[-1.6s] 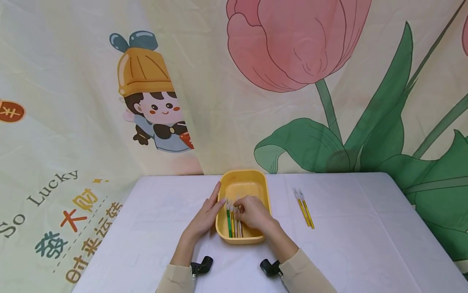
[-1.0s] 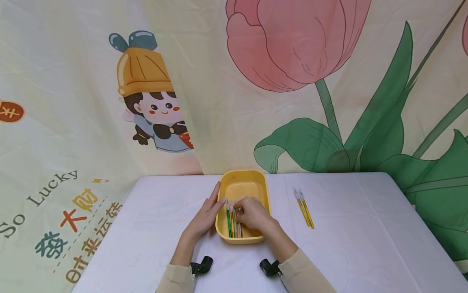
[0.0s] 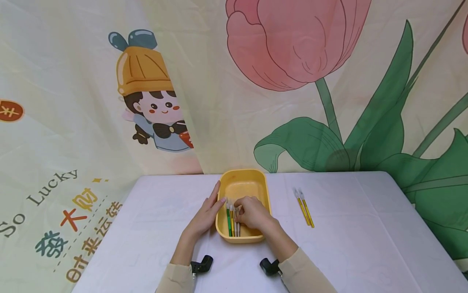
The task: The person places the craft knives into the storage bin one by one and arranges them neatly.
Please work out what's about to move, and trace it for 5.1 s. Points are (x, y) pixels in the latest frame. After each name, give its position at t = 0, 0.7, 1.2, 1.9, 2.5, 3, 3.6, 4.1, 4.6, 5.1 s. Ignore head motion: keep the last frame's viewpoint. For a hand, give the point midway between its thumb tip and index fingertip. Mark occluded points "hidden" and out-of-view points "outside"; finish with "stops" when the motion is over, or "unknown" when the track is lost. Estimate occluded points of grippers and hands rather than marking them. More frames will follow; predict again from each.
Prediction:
right hand: (222, 211) (223, 206) (228, 196) (242, 187) (251, 184) (254, 183) (261, 182) (265, 183) (270, 182) (276, 184)

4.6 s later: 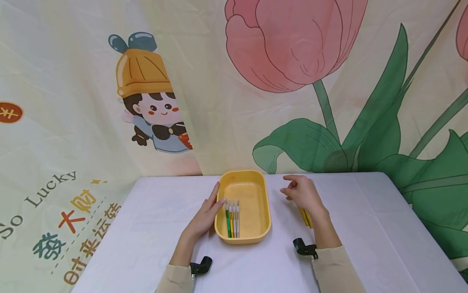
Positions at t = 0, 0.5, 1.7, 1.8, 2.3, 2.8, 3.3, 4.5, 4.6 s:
gold craft knife: (303, 214) (303, 214) (303, 214) (303, 214) (300, 209) (297, 210) (294, 211) stops
right hand: (269, 183) (275, 184) (280, 190) (280, 191) (279, 192) (276, 196) (274, 200) stops

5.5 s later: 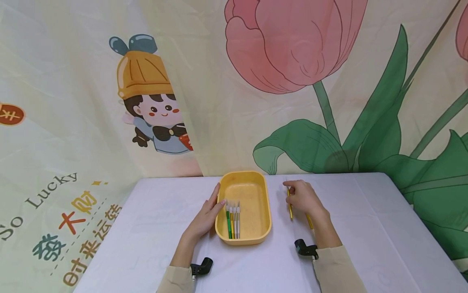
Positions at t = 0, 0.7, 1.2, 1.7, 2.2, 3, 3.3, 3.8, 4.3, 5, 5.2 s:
gold craft knife: (289, 201) (284, 194) (280, 191) (275, 189) (271, 190) (259, 195) (257, 196) (253, 197) (251, 198) (247, 203) (245, 205)
right hand: (273, 190) (268, 186) (264, 183) (259, 182) (254, 183) (242, 188) (240, 189) (236, 191) (234, 191) (230, 197) (229, 198)

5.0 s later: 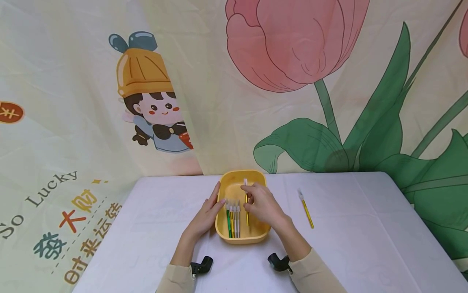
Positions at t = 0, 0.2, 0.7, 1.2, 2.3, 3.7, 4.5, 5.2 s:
gold craft knife: (247, 202) (245, 204) (243, 208) (241, 211) (242, 214) (241, 219) stops
right hand: (230, 196) (229, 197) (226, 200) (224, 203) (225, 206) (225, 212) (226, 202) (232, 193)

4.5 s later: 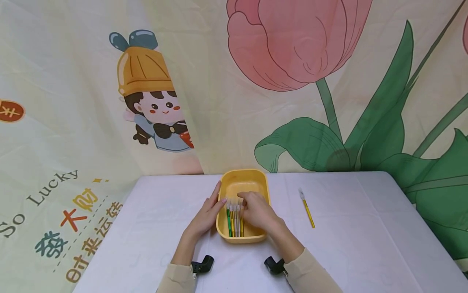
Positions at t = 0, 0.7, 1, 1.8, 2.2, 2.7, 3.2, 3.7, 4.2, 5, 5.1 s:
right hand: (227, 202) (233, 192) (235, 190) (245, 186) (251, 184) (258, 182) (265, 181) (270, 181) (274, 181) (280, 181) (281, 181)

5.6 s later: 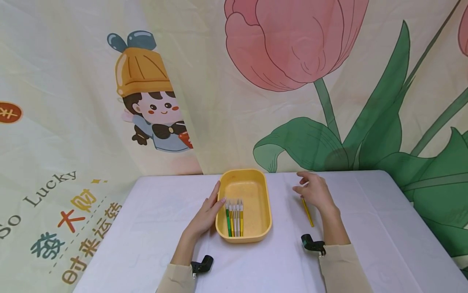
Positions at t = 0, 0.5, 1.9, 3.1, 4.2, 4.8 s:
gold craft knife: (306, 209) (306, 209) (306, 209) (304, 210) (295, 205) (287, 200)
right hand: (282, 180) (284, 181) (284, 194) (285, 195) (278, 188) (270, 185)

